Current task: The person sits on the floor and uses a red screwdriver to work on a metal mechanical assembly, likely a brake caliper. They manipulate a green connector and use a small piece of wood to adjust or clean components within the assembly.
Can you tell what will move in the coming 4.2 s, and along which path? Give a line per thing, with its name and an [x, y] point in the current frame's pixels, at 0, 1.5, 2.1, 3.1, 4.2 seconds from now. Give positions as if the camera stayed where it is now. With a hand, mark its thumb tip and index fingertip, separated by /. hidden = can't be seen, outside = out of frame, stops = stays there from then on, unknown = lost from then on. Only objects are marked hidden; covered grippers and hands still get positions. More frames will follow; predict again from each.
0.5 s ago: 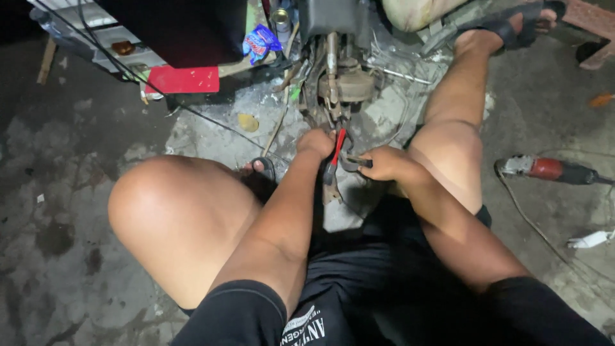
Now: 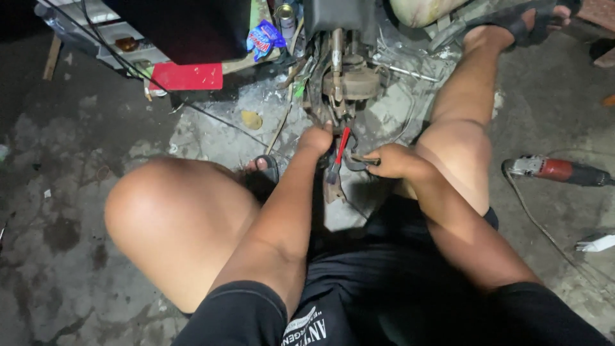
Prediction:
small thin stick of wood: [366, 161] [322, 176] hidden hidden hidden
left hand: [331, 123]/[322, 135] [329, 178]/[316, 182] stops
right hand: [367, 167]/[365, 159] [328, 173]/[323, 174] [319, 169]/[314, 170] [322, 180]/[316, 181] [322, 186]/[317, 183]

